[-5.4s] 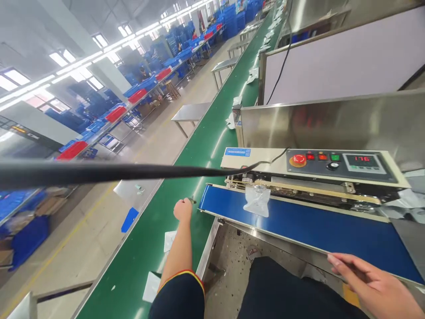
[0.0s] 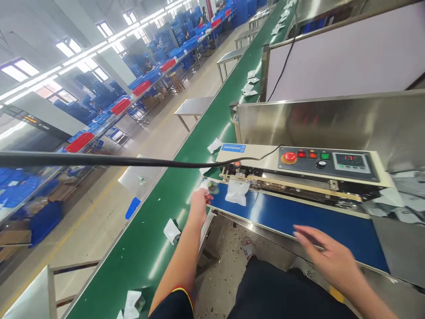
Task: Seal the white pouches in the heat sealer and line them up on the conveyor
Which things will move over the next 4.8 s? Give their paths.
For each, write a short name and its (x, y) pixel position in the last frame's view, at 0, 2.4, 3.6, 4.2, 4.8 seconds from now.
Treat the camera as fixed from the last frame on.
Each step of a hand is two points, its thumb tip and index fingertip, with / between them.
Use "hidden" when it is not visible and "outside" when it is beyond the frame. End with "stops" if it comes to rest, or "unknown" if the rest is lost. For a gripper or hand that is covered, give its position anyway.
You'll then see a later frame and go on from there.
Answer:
white pouch: (208, 186) (242, 191) hidden hidden hidden
white pouch: (133, 304) (191, 202) (353, 229) (394, 231) (199, 174)
left hand: (207, 189)/(207, 194) (188, 198)/(187, 200) (328, 214)/(326, 221) (355, 214)/(353, 218) (299, 204)/(296, 204)

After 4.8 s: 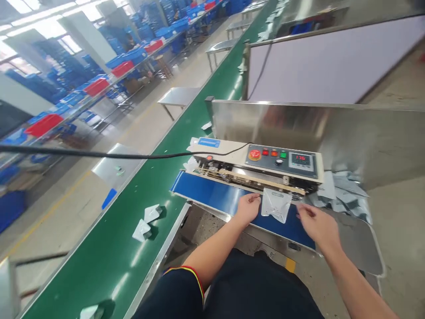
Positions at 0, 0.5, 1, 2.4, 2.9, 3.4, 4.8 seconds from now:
white pouch: (153, 213) (152, 207) (154, 189) (294, 202) (190, 176) stops
white pouch: (141, 230) (141, 230) (141, 230) (141, 230) (141, 230) (165, 177) (289, 205)
left hand: (261, 197)/(260, 196) (166, 212)/(162, 210) (155, 194)/(158, 193) (272, 193)/(271, 198) (168, 197)/(171, 201) (168, 181)/(167, 182) (278, 196)/(277, 204)

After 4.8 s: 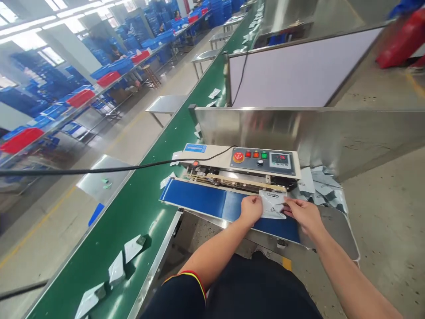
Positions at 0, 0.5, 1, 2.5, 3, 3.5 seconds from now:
white pouch: (273, 205) (172, 176) stops
white pouch: (134, 247) (134, 247) (151, 216) (287, 207) (253, 202) (253, 202)
white pouch: (116, 269) (116, 269) (116, 269) (116, 269) (116, 269) (139, 215)
left hand: (264, 197)/(264, 204) (155, 236)/(161, 237) (147, 219)/(148, 221) (277, 198)/(274, 208) (186, 209)/(187, 211) (148, 218)/(147, 220)

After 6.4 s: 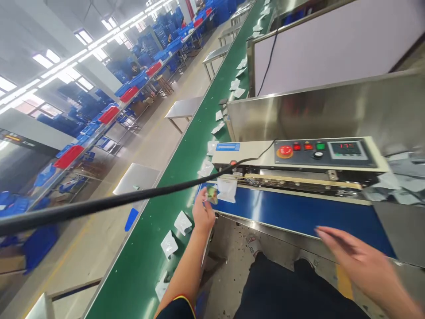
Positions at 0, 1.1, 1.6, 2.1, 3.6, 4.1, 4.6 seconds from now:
white pouch: (210, 192) (344, 207) (206, 177) (206, 177) (206, 177) (206, 177) hidden
white pouch: (183, 222) (183, 222) (189, 203) (210, 195) (201, 172) stops
white pouch: (169, 245) (169, 245) (169, 245) (169, 245) (169, 245) (191, 187) hidden
left hand: (207, 198)/(208, 195) (319, 194)/(321, 202) (196, 210)/(190, 209) (202, 195)/(204, 199) (283, 189)/(284, 192) (194, 195)/(192, 193) (221, 182)/(222, 189)

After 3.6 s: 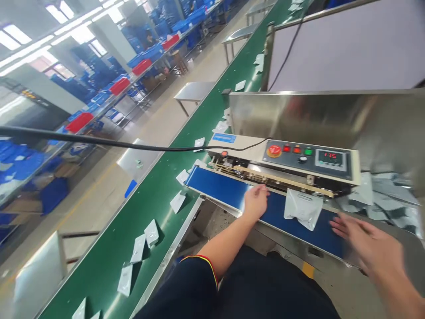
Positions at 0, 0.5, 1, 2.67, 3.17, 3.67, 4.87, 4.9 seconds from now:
white pouch: (183, 177) (185, 171) hidden (268, 196) (268, 196) (268, 196) hidden hidden
white pouch: hidden hidden hidden hidden hidden (197, 176) (304, 206) (288, 196)
left hand: (265, 186)/(265, 188) (187, 177)/(185, 175) (210, 169)/(209, 175) unknown

